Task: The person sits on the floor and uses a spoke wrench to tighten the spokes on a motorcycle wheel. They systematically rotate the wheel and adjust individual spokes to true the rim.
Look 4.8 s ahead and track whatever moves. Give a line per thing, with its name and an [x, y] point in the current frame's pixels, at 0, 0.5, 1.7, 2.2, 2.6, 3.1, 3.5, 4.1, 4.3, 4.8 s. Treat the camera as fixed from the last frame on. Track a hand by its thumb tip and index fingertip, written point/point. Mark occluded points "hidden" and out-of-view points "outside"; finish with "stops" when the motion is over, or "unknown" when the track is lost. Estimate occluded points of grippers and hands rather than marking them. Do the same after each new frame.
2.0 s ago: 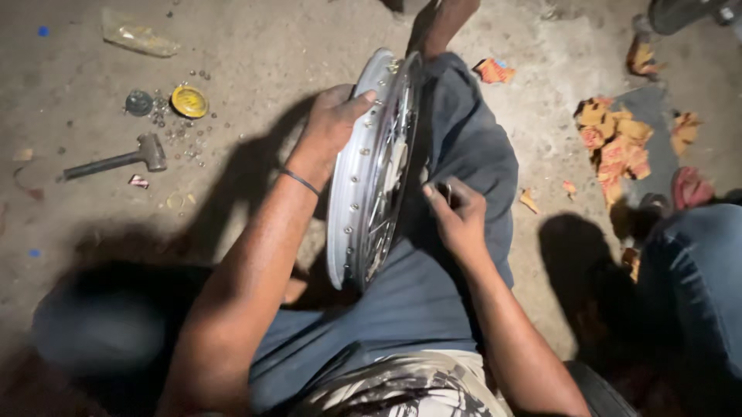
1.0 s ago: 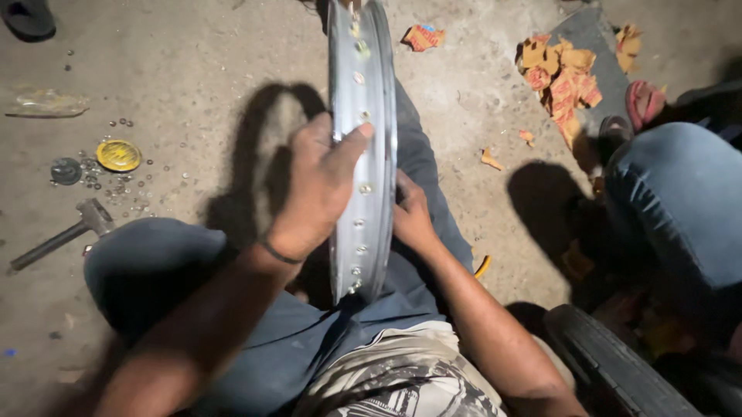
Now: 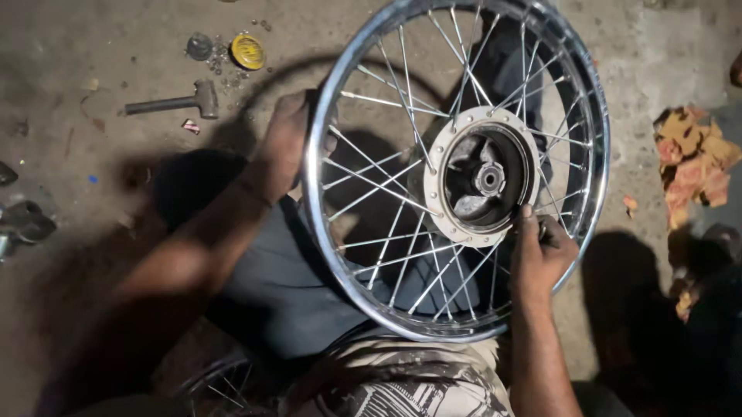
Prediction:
chrome spoked motorcycle wheel: [464, 171] [461, 177] [448, 168] [448, 166] [443, 161] [450, 165] stops
small metal spoke wrench: hidden hidden [354, 153] [403, 148] [403, 153] [364, 186] [369, 133] [371, 137] [360, 195] [380, 175]
left hand: [324, 104]/[333, 121] [345, 114]/[348, 133] [346, 112]/[349, 135] [346, 112]/[351, 131] [353, 109]/[355, 126] [352, 112]/[356, 124] [351, 117]/[355, 133] [357, 115]/[370, 127] [349, 120]/[355, 132] [352, 122]/[355, 129]
right hand: [528, 210]/[522, 229] [532, 209]/[530, 215] [357, 171]/[353, 139] [418, 127]/[426, 145] [400, 159]/[414, 163] [352, 209]/[363, 183] [378, 82]/[375, 110] [378, 97]/[371, 119] [359, 197]/[371, 188] [358, 159]/[369, 153]

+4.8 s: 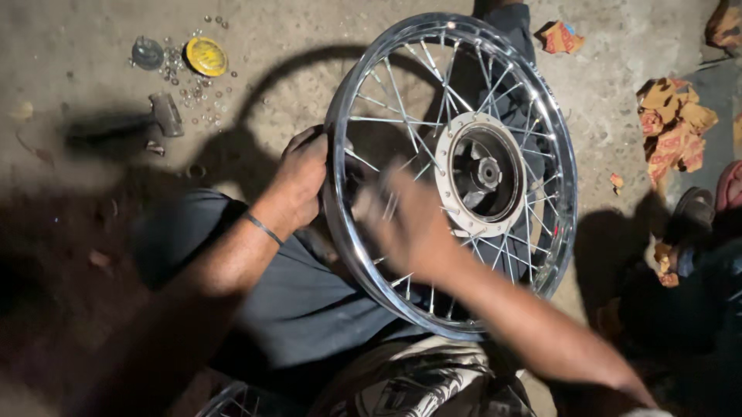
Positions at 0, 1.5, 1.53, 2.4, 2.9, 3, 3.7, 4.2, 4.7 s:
small metal spoke wrench: [385, 206] [371, 150] [369, 150] [392, 193] [396, 220] [400, 174] [372, 157] [383, 157] [369, 226]
right hand: [359, 192]/[368, 180] [376, 108]/[370, 133] [378, 114]/[374, 135] [393, 194]/[403, 190] [386, 218]/[396, 211] [400, 167]/[400, 172] [380, 120]/[374, 136] [411, 132]/[401, 131] [362, 224]/[377, 212]

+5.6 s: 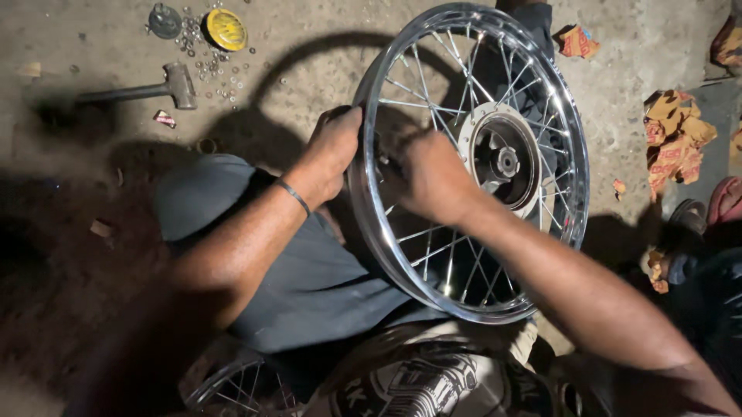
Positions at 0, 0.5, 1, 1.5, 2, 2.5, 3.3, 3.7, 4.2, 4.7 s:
small metal spoke wrench: [386, 160] [464, 158] [416, 161] [414, 146] [429, 163] [410, 211] [403, 148] [418, 201] [397, 214] [413, 157]
right hand: [392, 179]/[386, 154] [467, 157]/[454, 166] [429, 138]/[422, 159] [425, 106]/[415, 131] [438, 153]/[433, 160] [396, 220]/[416, 213] [424, 111]/[414, 132] [413, 199]/[421, 196] [388, 217]/[408, 207] [411, 135]/[409, 145]

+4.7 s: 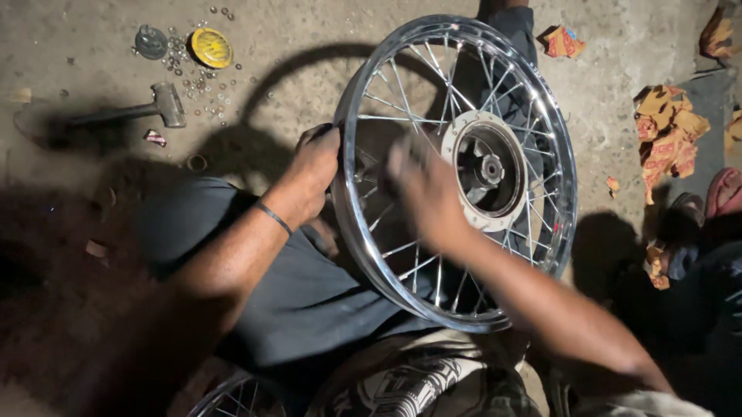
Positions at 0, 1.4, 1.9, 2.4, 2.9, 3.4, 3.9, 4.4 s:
small metal spoke wrench: [392, 169] [403, 176] [408, 188] [406, 201] [405, 174] [390, 168] [415, 163] [392, 232]
right hand: [388, 148]/[388, 157] [408, 165]/[408, 175] [405, 191]/[411, 196] [403, 210]/[415, 210] [413, 158]/[416, 171] [386, 144]/[389, 144] [431, 151]/[425, 161] [379, 231]/[398, 224]

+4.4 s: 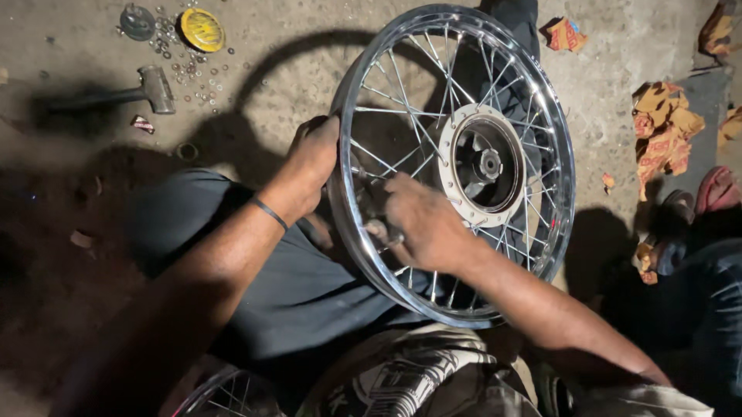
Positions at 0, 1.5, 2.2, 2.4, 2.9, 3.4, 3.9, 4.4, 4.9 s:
small metal spoke wrench: [385, 226] [381, 150] [382, 165] [393, 153] [383, 218] [389, 193] [378, 156] [382, 221] [382, 201]
right hand: [372, 224]/[392, 218] [392, 121]/[387, 134] [392, 140]/[391, 152] [408, 123]/[397, 138] [368, 222]/[384, 213] [370, 186]/[382, 182] [394, 130]/[388, 144] [370, 239]/[392, 222] [366, 193]/[381, 181]

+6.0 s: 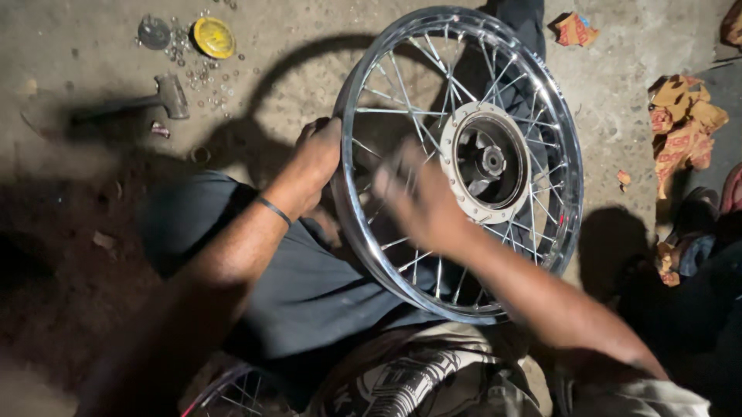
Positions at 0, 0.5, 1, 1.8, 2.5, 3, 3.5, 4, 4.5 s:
chrome spoked motorcycle wheel: [464, 162] [464, 163] [464, 163] [464, 162] [463, 162] [418, 159] [415, 155] [439, 165] [459, 158]
small metal spoke wrench: [392, 180] [366, 197] [362, 197] [365, 194] [360, 189] hidden hidden hidden [420, 176]
left hand: [343, 121]/[352, 140] [341, 121]/[350, 139] [341, 119]/[353, 137] [337, 119]/[348, 134] [335, 122]/[345, 140] [309, 114]/[318, 129] [314, 98]/[322, 112] [324, 109]/[333, 116] [337, 117]/[341, 129]
right hand: [373, 174]/[381, 170] [378, 207]/[372, 176] [371, 214]/[360, 187] [367, 207]/[362, 186] [365, 200]/[367, 177] [328, 183]/[326, 180] [326, 186]/[315, 175] [336, 188]/[341, 181] [416, 193]/[416, 179]

